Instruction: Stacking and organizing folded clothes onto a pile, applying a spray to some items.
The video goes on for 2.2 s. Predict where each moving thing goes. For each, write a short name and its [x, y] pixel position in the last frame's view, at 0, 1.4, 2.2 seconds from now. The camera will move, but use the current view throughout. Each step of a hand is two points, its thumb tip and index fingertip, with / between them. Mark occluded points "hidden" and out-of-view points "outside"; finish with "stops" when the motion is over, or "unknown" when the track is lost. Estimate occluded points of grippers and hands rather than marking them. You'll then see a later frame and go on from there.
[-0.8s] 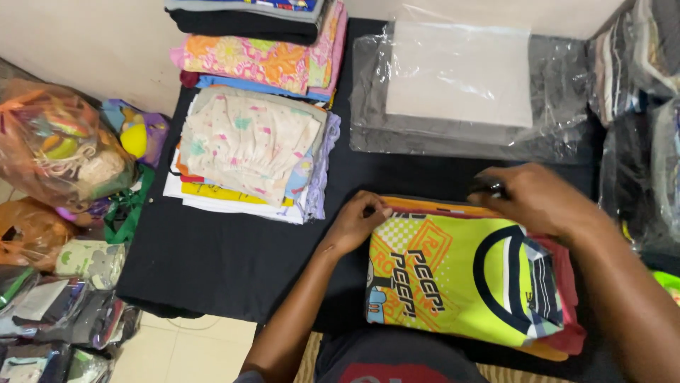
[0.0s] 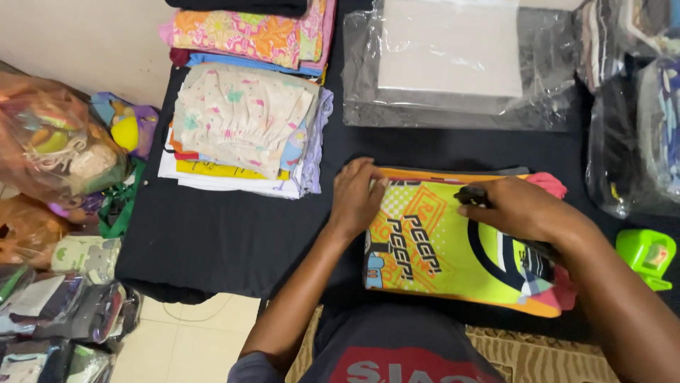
small black spray bottle: [474, 197] [443, 289] [396, 283]
left hand: [385, 183]/[379, 174] [458, 228]/[452, 196] [382, 242]/[364, 222]
right hand: [463, 215]/[470, 205] [429, 293]/[443, 288] [387, 289]/[398, 278]

